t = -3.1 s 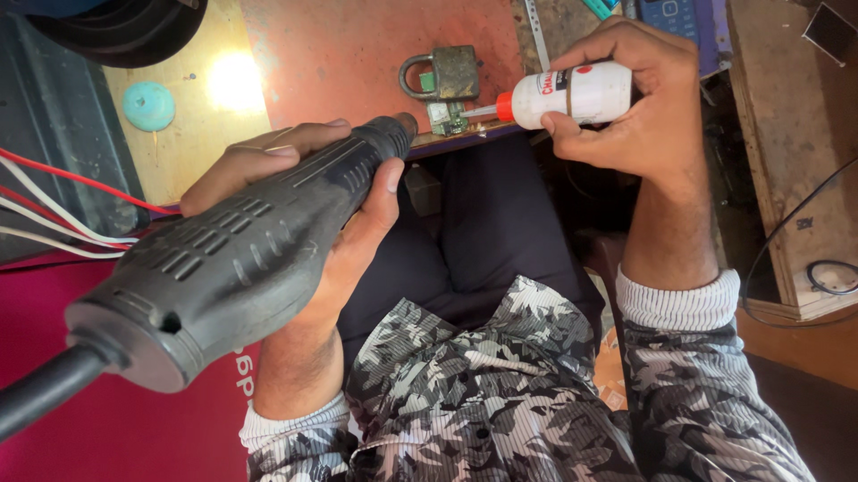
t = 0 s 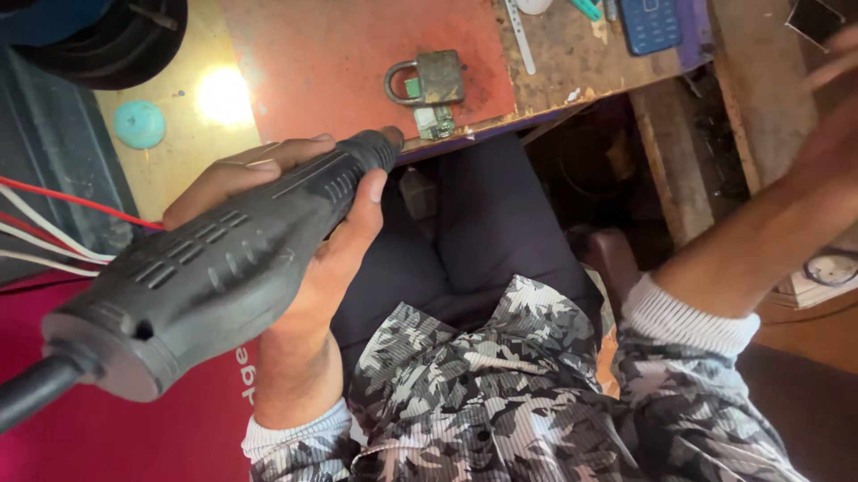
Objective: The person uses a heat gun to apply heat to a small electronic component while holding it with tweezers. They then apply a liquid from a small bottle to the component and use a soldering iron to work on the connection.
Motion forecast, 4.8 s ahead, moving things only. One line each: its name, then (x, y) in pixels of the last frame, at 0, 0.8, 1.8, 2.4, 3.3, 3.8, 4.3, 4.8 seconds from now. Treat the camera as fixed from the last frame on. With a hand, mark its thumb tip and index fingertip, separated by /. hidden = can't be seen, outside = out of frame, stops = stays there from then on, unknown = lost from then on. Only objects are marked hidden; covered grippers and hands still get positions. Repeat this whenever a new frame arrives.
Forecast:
black heat gun: (221, 261) (234, 262) (248, 263) stops
left hand: (379, 174)/(254, 166) (387, 176)/(266, 168) (397, 181)/(276, 167) (397, 182)/(275, 161) (400, 184)/(282, 159) (397, 181)/(279, 166) (398, 183)/(280, 158) (395, 182)/(283, 168)
right hand: outside (500, 137)/(501, 121) stops

